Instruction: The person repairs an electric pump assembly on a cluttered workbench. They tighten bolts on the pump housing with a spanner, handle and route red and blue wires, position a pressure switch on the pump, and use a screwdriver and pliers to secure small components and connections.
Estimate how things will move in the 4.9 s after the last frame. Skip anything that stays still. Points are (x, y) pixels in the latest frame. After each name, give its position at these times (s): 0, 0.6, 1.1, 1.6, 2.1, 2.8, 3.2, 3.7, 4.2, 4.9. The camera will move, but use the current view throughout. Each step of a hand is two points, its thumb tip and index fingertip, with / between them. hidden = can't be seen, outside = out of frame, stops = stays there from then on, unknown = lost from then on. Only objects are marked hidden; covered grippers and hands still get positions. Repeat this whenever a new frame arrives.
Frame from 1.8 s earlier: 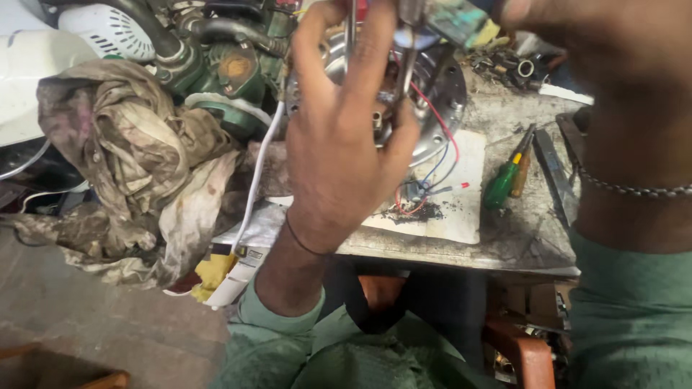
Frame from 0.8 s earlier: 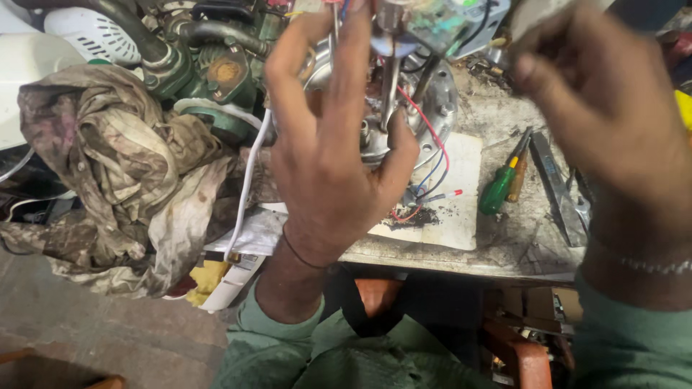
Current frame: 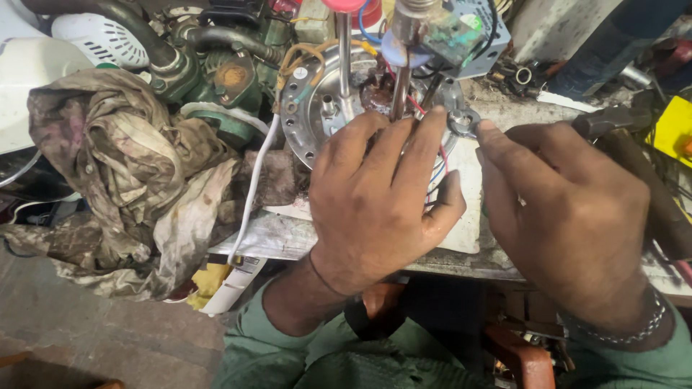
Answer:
silver open-ended spanner: (503, 146) (504, 134) (499, 96) (492, 88) (494, 130) (472, 77) (487, 54) (539, 104) (491, 181) (485, 180)
small steel hex bolt: (460, 119) (457, 105) (447, 109) (445, 106) (443, 110) (449, 122) stops
left hand: (450, 167)/(440, 108) (428, 126)/(428, 147) (452, 126)/(419, 157) (448, 129)/(421, 149) (429, 132)/(410, 154) (445, 147)/(407, 169) stops
right hand: (483, 153)/(483, 124) (478, 127)/(508, 135) (494, 62)/(518, 94) (468, 91)/(492, 89) (469, 138)/(507, 145) (471, 24)/(478, 63) (480, 27)/(467, 27) (560, 110)/(553, 109) (499, 197)/(516, 175) (479, 200)/(501, 173)

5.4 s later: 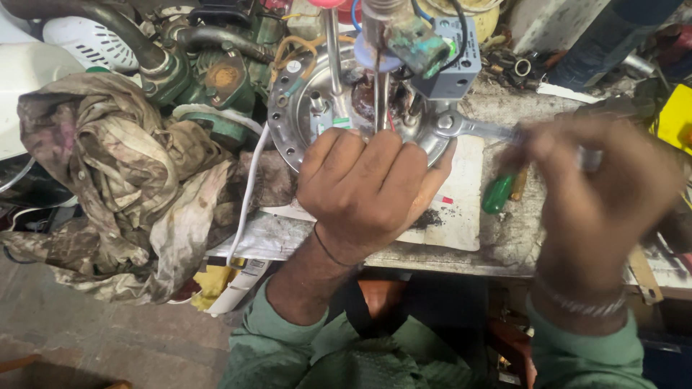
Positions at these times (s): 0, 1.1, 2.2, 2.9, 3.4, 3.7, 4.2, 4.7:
silver open-ended spanner: (517, 135) (491, 61) (476, 83) (482, 84) (577, 105) (535, 137) (520, 146) (510, 147)
left hand: (448, 146)/(401, 170) (436, 146)/(400, 168) (437, 146)/(400, 167) (409, 148)/(404, 164) stops
right hand: (535, 124)/(526, 121) (546, 35)/(554, 21) (490, 55)/(487, 52) (475, 71)/(471, 64) (479, 96)/(491, 87) (448, 144)/(463, 120) (436, 134)/(464, 119) (432, 131)/(466, 115)

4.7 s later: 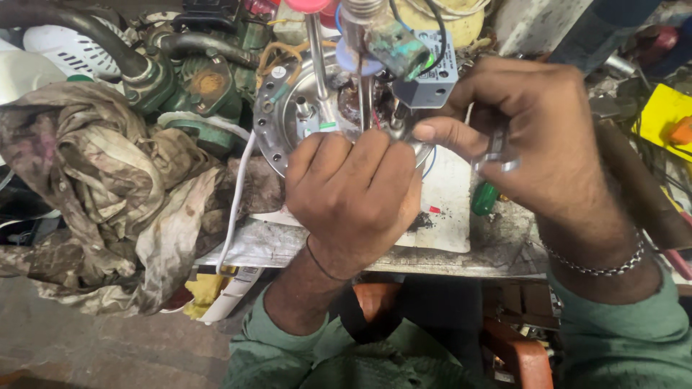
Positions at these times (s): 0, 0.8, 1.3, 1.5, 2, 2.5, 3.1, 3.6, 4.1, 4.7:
silver open-ended spanner: (497, 149) (490, 154) (503, 157) (496, 153) (503, 141) (520, 137) (521, 145) (525, 142) (520, 136) (515, 142)
left hand: (396, 151)/(392, 171) (394, 150)/(394, 167) (397, 149)/(395, 169) (396, 147)/(394, 167) (398, 146)/(396, 164) (404, 146)/(397, 165) (402, 142)/(398, 163) (400, 143)/(398, 162) (402, 138)/(398, 162) (408, 134)/(402, 143)
right hand: (420, 134)/(453, 117) (418, 132)/(454, 111) (429, 140)/(458, 116) (427, 132)/(459, 116) (430, 138)/(457, 123) (435, 134)/(454, 130) (436, 135)/(452, 129) (435, 127)/(454, 127) stops

